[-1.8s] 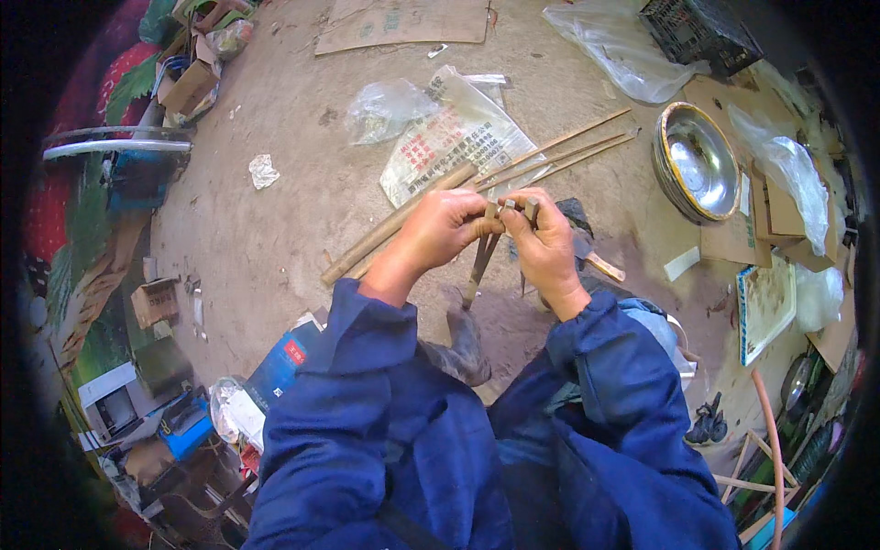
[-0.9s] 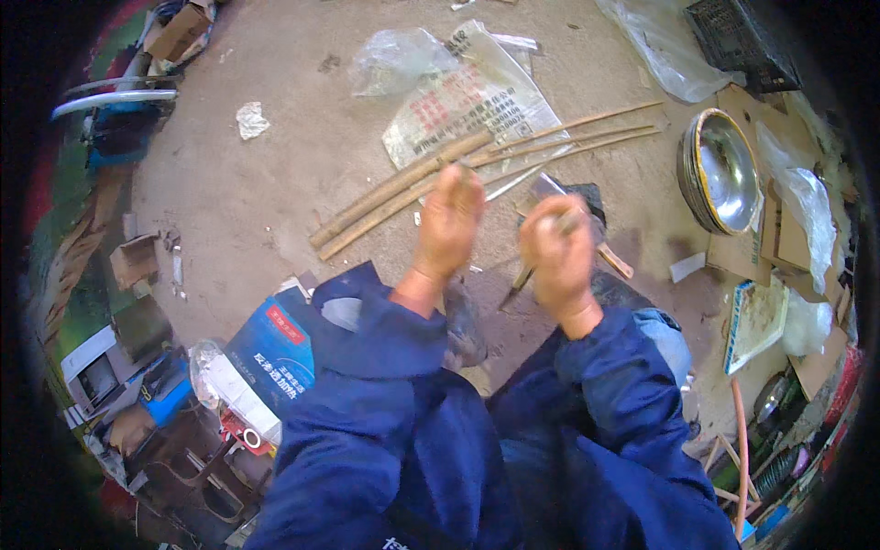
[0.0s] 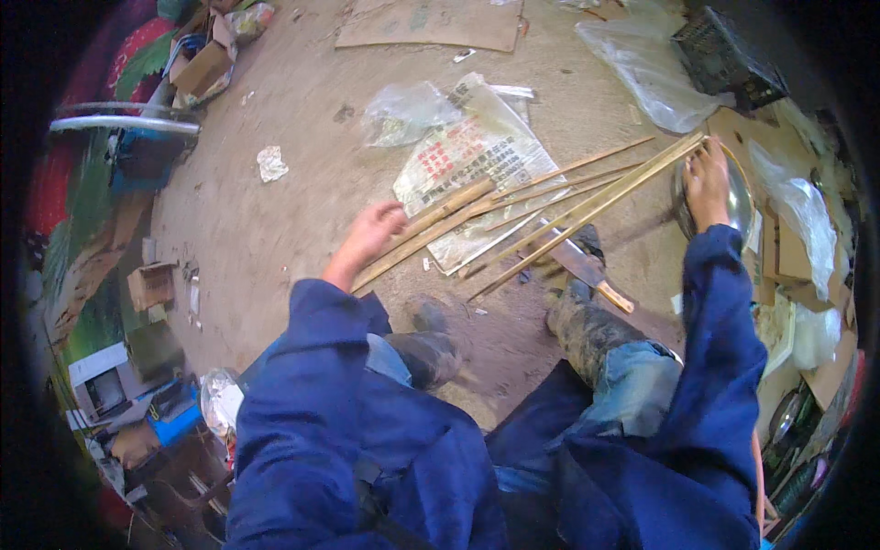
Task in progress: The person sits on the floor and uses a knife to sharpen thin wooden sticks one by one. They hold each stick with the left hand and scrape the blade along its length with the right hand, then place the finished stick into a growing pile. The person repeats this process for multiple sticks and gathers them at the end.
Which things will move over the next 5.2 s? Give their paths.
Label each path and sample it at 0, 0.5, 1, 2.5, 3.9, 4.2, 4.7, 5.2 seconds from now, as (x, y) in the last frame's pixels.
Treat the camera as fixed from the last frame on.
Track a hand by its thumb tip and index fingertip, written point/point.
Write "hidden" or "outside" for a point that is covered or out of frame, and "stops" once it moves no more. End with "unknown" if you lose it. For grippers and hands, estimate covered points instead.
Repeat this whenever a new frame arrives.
cleaver knife with wooden handle: (583, 267) (579, 269) (586, 261) (456, 321) (435, 307) (437, 305) (442, 307) (452, 299)
wide bamboo slat: (426, 220) (412, 208) (412, 193) (417, 498) (411, 482) (415, 491) (423, 495) (430, 490)
thin split bamboo strip: (591, 205) (541, 168) stops
pair of thin bamboo strips: (584, 221) (572, 196) stops
left hand: (397, 215)/(399, 208) (402, 251)/(396, 236) (399, 238)/(395, 231) (453, 315)/(456, 293) (441, 310)/(452, 296) stops
right hand: (709, 153)/(697, 155) (601, 303)/(611, 297) (608, 289)/(621, 282) (502, 453)/(485, 401) (482, 442)/(497, 399) (483, 442)/(497, 400) (486, 443)/(498, 399) (492, 436)/(502, 389)

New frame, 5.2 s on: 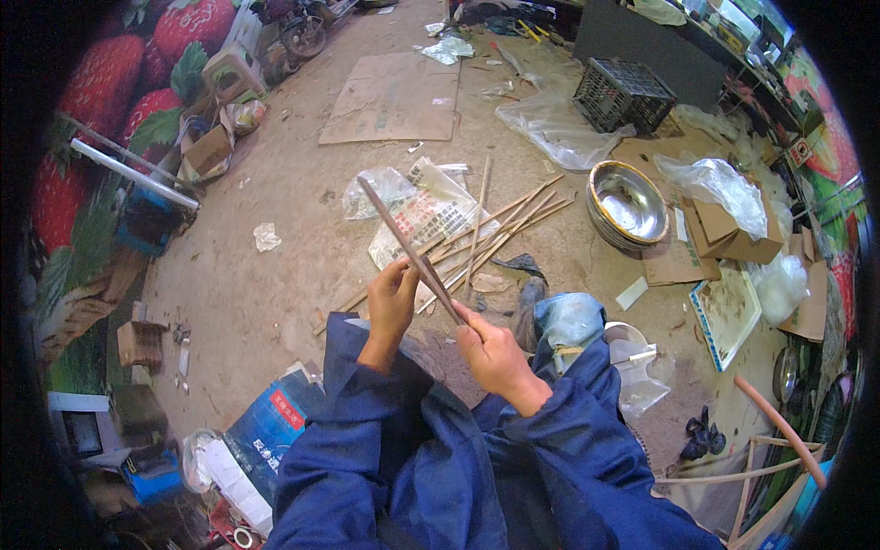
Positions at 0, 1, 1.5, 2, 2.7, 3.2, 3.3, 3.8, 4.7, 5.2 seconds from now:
cleaver knife with wooden handle: (418, 263) (445, 247) (436, 247) (436, 245) (441, 252) (436, 264) (447, 261) (454, 262) (450, 280) (446, 269)
wide bamboo slat: (410, 268) (436, 264) (429, 271) (431, 265) (433, 266) (430, 269) (435, 263) (438, 263) (431, 269) (434, 272)
left hand: (415, 269)/(418, 261) (433, 268)/(430, 262) (426, 268)/(423, 260) (423, 261)/(420, 256) (425, 261)/(425, 252) (418, 265)/(416, 256) (425, 265)/(424, 257) (439, 254)/(434, 251) (429, 262)/(430, 256) (433, 250)/(428, 240)
right hand: (458, 330)/(460, 304) (477, 322)/(473, 307) (470, 320)/(465, 305) (466, 309)/(464, 297) (470, 321)/(468, 305) (465, 331)/(464, 308) (471, 332)/(470, 310) (467, 322)/(477, 299) (460, 341)/(468, 320) (468, 330)/(472, 314)

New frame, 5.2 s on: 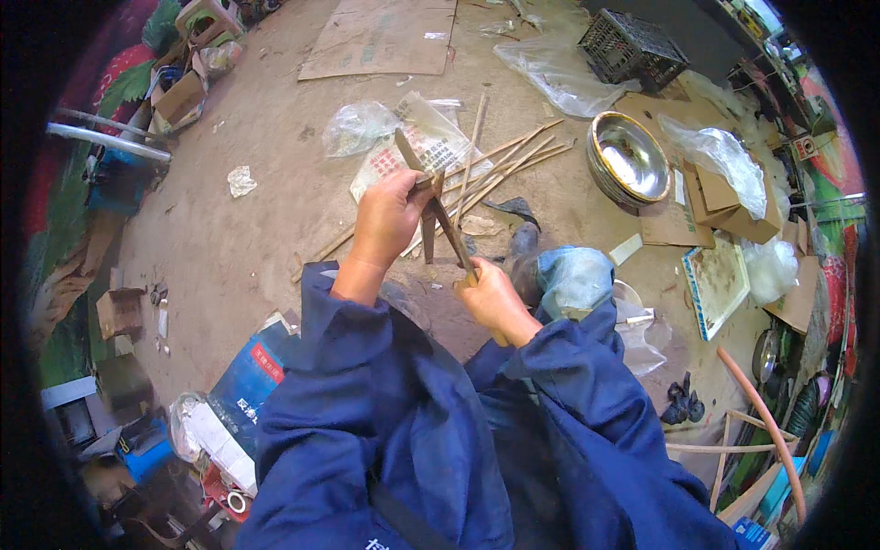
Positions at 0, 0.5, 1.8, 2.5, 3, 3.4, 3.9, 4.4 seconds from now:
cleaver knife with wooden handle: (440, 213) (434, 214) (435, 209) (435, 204) (450, 210) (563, 147) (668, 129) (760, 141)
wide bamboo slat: (428, 217) (420, 222) (426, 214) (429, 188) (427, 168) (507, 131) (583, 164) (585, 65)
left hand: (428, 193)/(423, 181) (409, 192)/(408, 182) (425, 184)/(419, 172) (424, 167)/(425, 156) (389, 197)/(373, 170) (470, 206)/(469, 214) (565, 207)/(568, 225) (519, 118)/(510, 139)
right hand: (462, 282)/(466, 263) (465, 272)/(470, 254) (469, 265)/(472, 257) (459, 272)/(460, 267) (453, 271)/(452, 267) (536, 236)/(539, 240) (620, 197)/(614, 203) (744, 250)/(731, 227)

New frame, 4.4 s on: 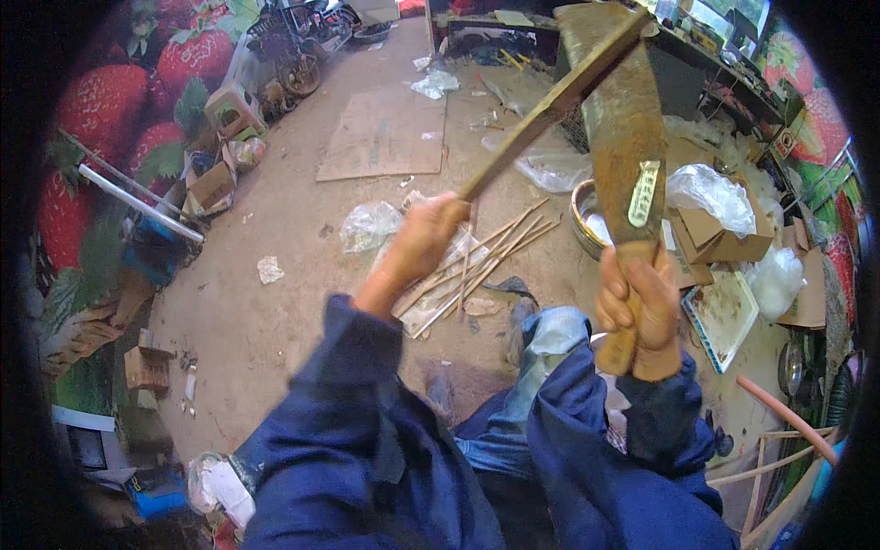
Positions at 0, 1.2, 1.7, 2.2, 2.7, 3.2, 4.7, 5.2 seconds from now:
cleaver knife with wooden handle: (627, 158) (549, 240) (421, 254) (453, 264) (411, 275) (401, 280) (433, 276) (433, 276)
wide bamboo slat: (506, 154) (440, 308) (480, 317) (420, 305) (416, 305) (409, 287) (429, 297) (424, 293)
left hand: (463, 207)/(463, 223) (409, 297)/(432, 292) (489, 324)/(485, 308) (418, 284)/(419, 278) (409, 279)/(413, 275) (407, 286)/(414, 280) (429, 285)/(427, 281) (422, 293)/(424, 284)
right hand: (637, 251)/(625, 239) (545, 313)/(551, 285) (483, 311)/(473, 273) (467, 313)/(462, 323) (441, 320)/(435, 312) (434, 333)/(440, 308) (457, 322)/(455, 309) (460, 328)/(457, 320)

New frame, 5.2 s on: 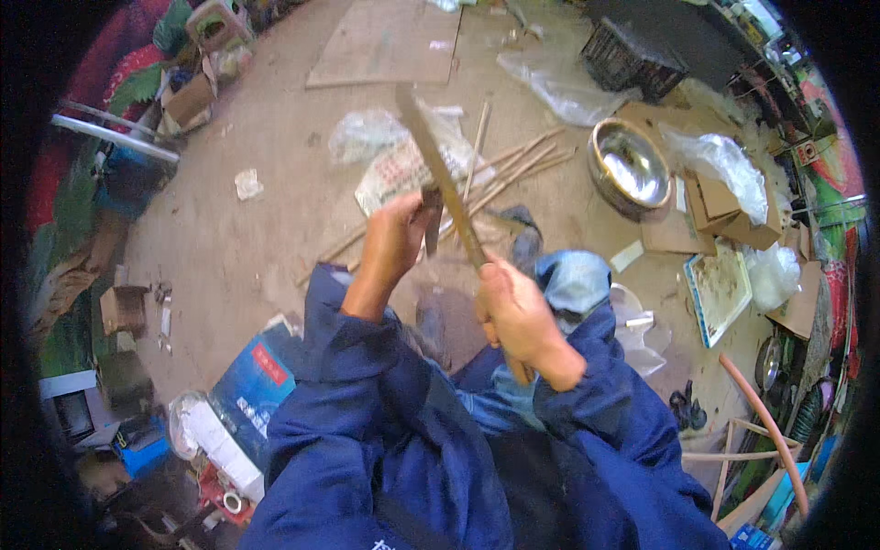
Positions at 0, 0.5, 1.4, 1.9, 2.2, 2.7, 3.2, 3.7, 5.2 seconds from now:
cleaver knife with wooden handle: (451, 199) (450, 202) (451, 222) (456, 225) (449, 226) (473, 175) (538, 148) (559, 182) (452, 201)
wide bamboo slat: (432, 217) (432, 203) (437, 222) (439, 223) (435, 220) (446, 201) (485, 159) (504, 185) (440, 228)
left hand: (429, 217)/(432, 207) (437, 220)/(435, 206) (437, 233)/(437, 224) (444, 233)/(444, 227) (443, 231)/(444, 223) (457, 215)/(462, 217) (471, 188)/(497, 208) (494, 201)/(496, 207) (448, 241)/(448, 231)
right hand: (483, 270)/(473, 256) (478, 258)/(467, 246) (470, 277)/(472, 263) (482, 285)/(486, 257) (468, 295)/(470, 262) (464, 276)/(464, 245) (486, 250)/(491, 242) (570, 295)/(573, 282) (483, 284)/(472, 261)

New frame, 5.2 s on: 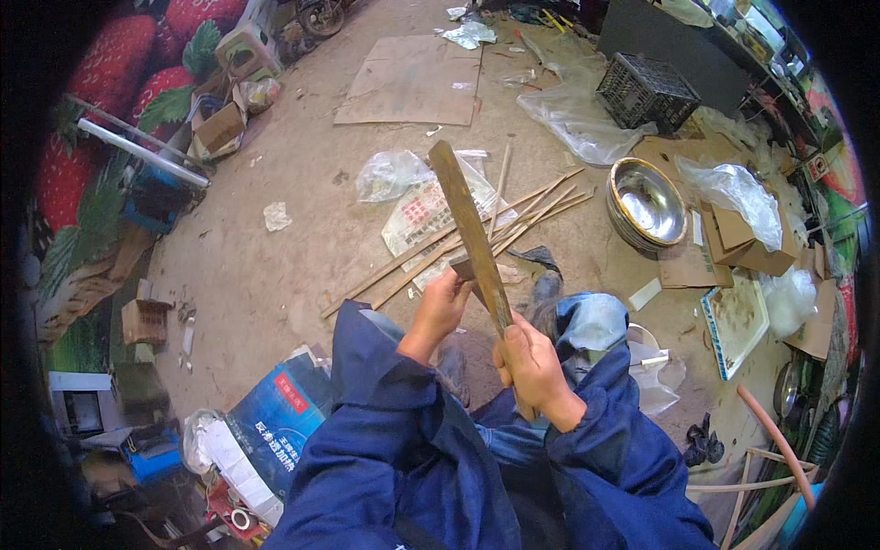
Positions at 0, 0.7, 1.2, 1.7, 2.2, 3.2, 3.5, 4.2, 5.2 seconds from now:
cleaver knife with wooden handle: (477, 250) (464, 248) (452, 264) (457, 265) (469, 251) (480, 261) (473, 257) (478, 249) (472, 264)
wide bamboo slat: (465, 272) (475, 286) (475, 274) (477, 275) (477, 287) (477, 281) (472, 280) (469, 272) (470, 273)
left hand: (472, 285)/(472, 275) (479, 286)/(479, 274) (465, 275)/(474, 261) (467, 275)/(474, 262) (474, 273)/(478, 256) (483, 291)/(482, 278) (480, 288)/(477, 280) (469, 277)/(467, 271) (475, 278)/(467, 275)
right hand: (505, 328)/(495, 306) (496, 331)/(493, 307) (487, 341)/(494, 302) (490, 344)/(497, 306) (501, 330)/(499, 310) (505, 327)/(496, 312) (500, 337)/(498, 313) (505, 316)/(504, 302) (493, 324)/(498, 293)

